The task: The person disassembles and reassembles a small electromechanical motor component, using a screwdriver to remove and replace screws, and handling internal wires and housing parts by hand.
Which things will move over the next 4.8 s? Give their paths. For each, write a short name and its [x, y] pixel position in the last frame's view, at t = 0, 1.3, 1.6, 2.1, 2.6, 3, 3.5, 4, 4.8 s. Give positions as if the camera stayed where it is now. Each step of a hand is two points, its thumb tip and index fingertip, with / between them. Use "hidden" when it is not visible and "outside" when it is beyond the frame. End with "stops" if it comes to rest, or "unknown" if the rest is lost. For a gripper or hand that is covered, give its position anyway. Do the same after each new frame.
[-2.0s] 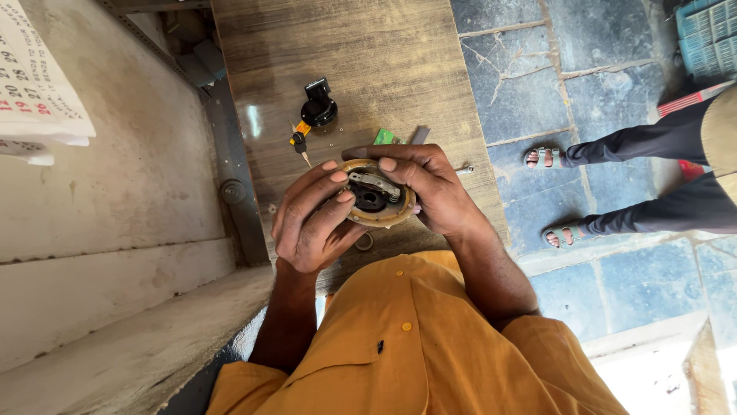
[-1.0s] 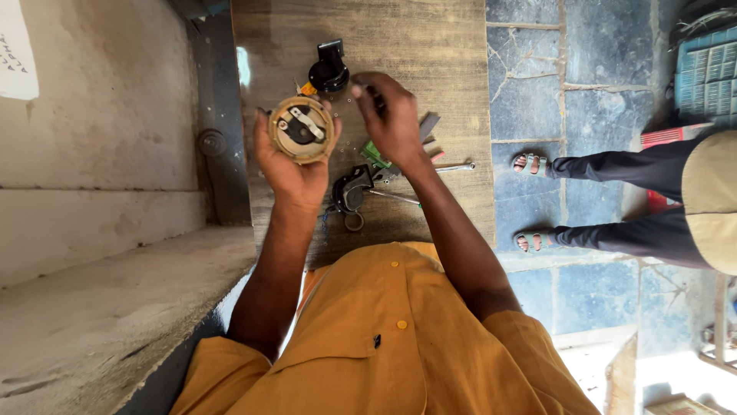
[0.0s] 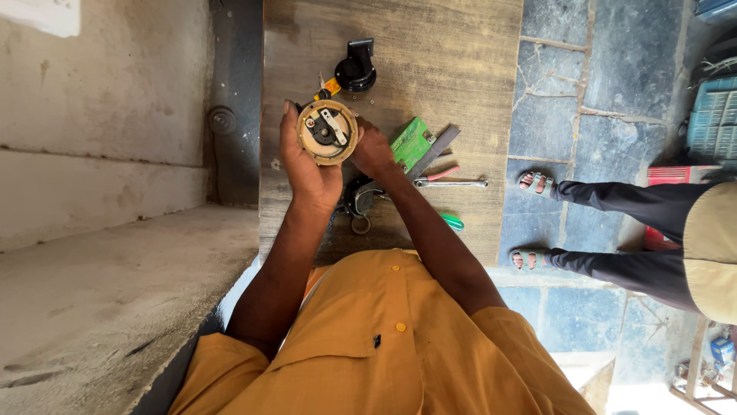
round brass-coloured motor housing with coloured dots: [327, 131] [334, 169] [339, 171] [347, 172] [351, 170] [367, 174] [366, 171] [355, 156] [368, 158]
left hand: [283, 108]/[329, 104] [333, 113]/[366, 141] [340, 114]/[369, 144] [349, 117]/[370, 143] [340, 115]/[365, 137] [345, 122]/[369, 146] [342, 120]/[366, 147] [325, 131]/[341, 128] [346, 125]/[365, 147]
right hand: [345, 137]/[350, 123] [378, 168]/[370, 156] [378, 177]/[366, 164] [380, 171]/[376, 169] [376, 166]/[384, 157] [388, 171]/[391, 155] [384, 163]/[384, 151] [361, 179]/[370, 138] [368, 174]/[379, 138]

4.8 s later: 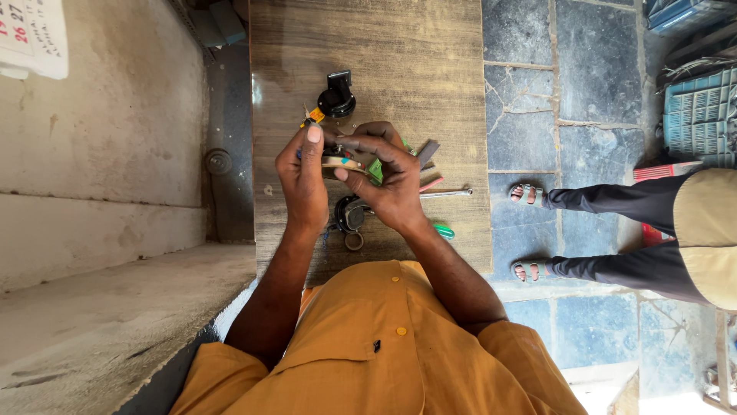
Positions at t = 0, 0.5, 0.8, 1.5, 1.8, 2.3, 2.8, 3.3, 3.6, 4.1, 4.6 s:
round brass-coloured motor housing with coloured dots: [335, 160] [337, 159] [336, 161] [339, 161] [344, 149] [349, 154] [361, 164] [362, 166] stops
left hand: [311, 132]/[332, 152] [324, 135]/[335, 143] [333, 138]/[334, 145] [325, 122]/[336, 139] [353, 143]/[349, 123] [363, 157]/[362, 136] [376, 167]/[370, 137] [379, 170]/[369, 146] [380, 171]/[373, 157] stops
right hand: [337, 176]/[342, 141] [341, 172]/[345, 144] [341, 180]/[344, 156] [346, 153]/[341, 139] [364, 142]/[355, 129] [378, 144]/[373, 130] [382, 148]/[382, 143] [379, 146]/[381, 146] [378, 145]/[376, 147] [380, 145]/[379, 149] [377, 140]/[374, 144]

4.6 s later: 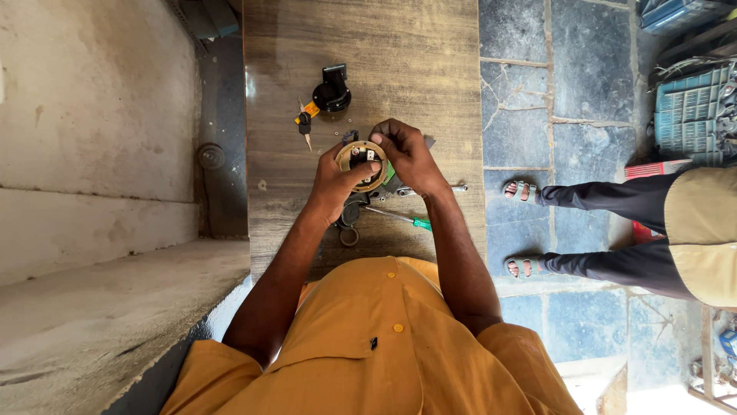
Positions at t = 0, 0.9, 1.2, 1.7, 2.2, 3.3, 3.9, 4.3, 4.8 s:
round brass-coloured motor housing with coloured dots: [362, 166] [344, 171] [329, 145] [293, 141] [291, 143] [316, 140] [344, 141] [349, 146] [346, 140]
left hand: [375, 167]/[371, 152] [360, 167]/[355, 149] [348, 139]/[340, 129] [304, 131]/[294, 125] [274, 123]/[288, 127] [278, 127]/[311, 120] [316, 127]/[336, 122] [323, 130]/[342, 129] [313, 130]/[334, 121]
right hand: [374, 137]/[371, 141] [370, 162]/[368, 151] [386, 135]/[382, 124] [378, 174]/[363, 162] [359, 168]/[354, 165] [348, 132]/[350, 127] [346, 128]/[347, 119] [353, 130]/[358, 126] [359, 124]/[358, 113]

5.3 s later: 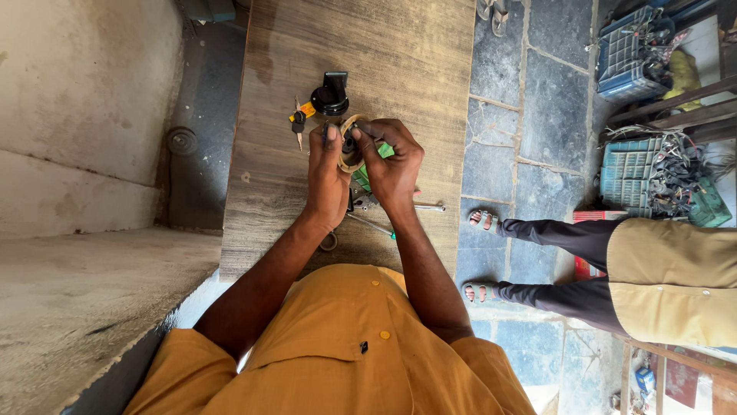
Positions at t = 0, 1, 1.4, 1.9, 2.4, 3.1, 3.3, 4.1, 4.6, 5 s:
round brass-coloured motor housing with coloured dots: [351, 144] [357, 141] [334, 136] [311, 124] [308, 126] [347, 142] [362, 150] stops
left hand: [327, 131]/[340, 126] [346, 138]/[349, 127] [314, 121]/[324, 119] [263, 119]/[299, 107] [260, 124]/[294, 108] [302, 125]/[333, 118] [333, 149]/[344, 129] [357, 169]/[351, 135] [348, 156]/[353, 130] [349, 157]/[352, 129]
right hand: [356, 134]/[359, 126] [365, 136]/[370, 126] [375, 128]/[373, 127] [321, 183]/[328, 169] [325, 182]/[328, 173] [385, 135]/[388, 131] [371, 142]/[379, 135] stops

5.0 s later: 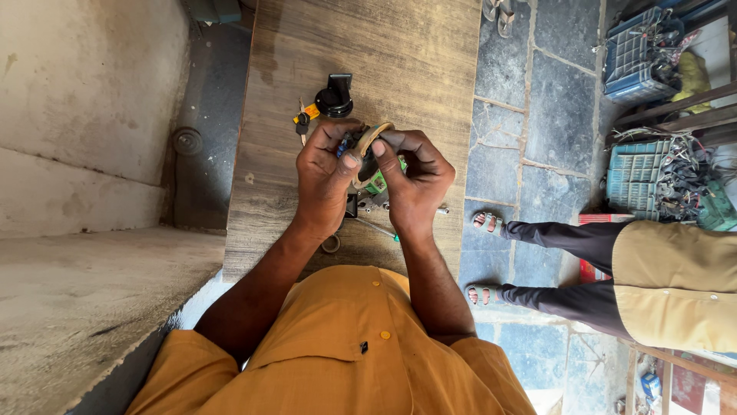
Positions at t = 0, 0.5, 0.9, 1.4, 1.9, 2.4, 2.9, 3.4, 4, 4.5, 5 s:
round brass-coloured motor housing with coloured dots: [367, 154] [370, 153] [373, 154] [374, 154] [372, 154] [376, 157] [380, 158] [396, 179] [387, 178] [370, 158] [367, 152]
green-handled screwdriver: [390, 234] [390, 234] [390, 234] [390, 234] [390, 234] [390, 234] [390, 234] [390, 234] [391, 222] [438, 243] [430, 210]
left hand: [355, 157]/[358, 129] [360, 159]/[359, 126] [352, 151]/[361, 130] [356, 155]/[363, 129] [353, 150]/[363, 126] [347, 146]/[363, 127] [347, 142]/[368, 133] [375, 164]/[391, 156] [408, 176]/[400, 155] [391, 160]/[380, 142] [383, 155]/[373, 131]
right hand: [377, 145]/[383, 138] [378, 147]/[386, 138] [380, 148]/[387, 140] [380, 147]/[390, 140] [378, 145]/[387, 144] [380, 146]/[392, 143] [391, 151]/[400, 142] [407, 170]/[420, 164] [390, 229]/[403, 214] [436, 257]/[447, 245] [435, 250]/[437, 217]

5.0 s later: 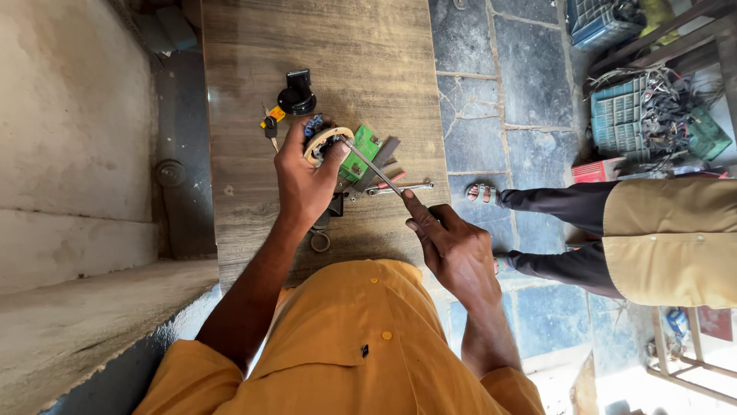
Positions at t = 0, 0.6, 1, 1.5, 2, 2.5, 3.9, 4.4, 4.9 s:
round brass-coloured motor housing with coloured dots: [327, 146] [324, 148] [328, 149] [314, 135] [373, 145] [361, 156] [295, 131] [301, 132] [304, 132]
green-handled screwdriver: [393, 187] [388, 188] [410, 168] [397, 167] [403, 170] [408, 165] [356, 198] [358, 199] [362, 189]
left hand: [344, 146]/[328, 124] [341, 147]/[323, 126] [343, 148]/[327, 131] [330, 129]/[316, 112] [341, 145]/[352, 129] [368, 159]/[359, 142] [316, 139]/[288, 121] [320, 139]/[293, 122] [325, 141]/[297, 123]
right hand: [412, 227]/[405, 193] [406, 227]/[398, 192] [441, 187]/[414, 168] [407, 196]/[413, 175] [377, 177]/[382, 167] [388, 170]/[380, 179] [360, 210]/[354, 200] [361, 217]/[372, 196] [367, 211]/[381, 199]

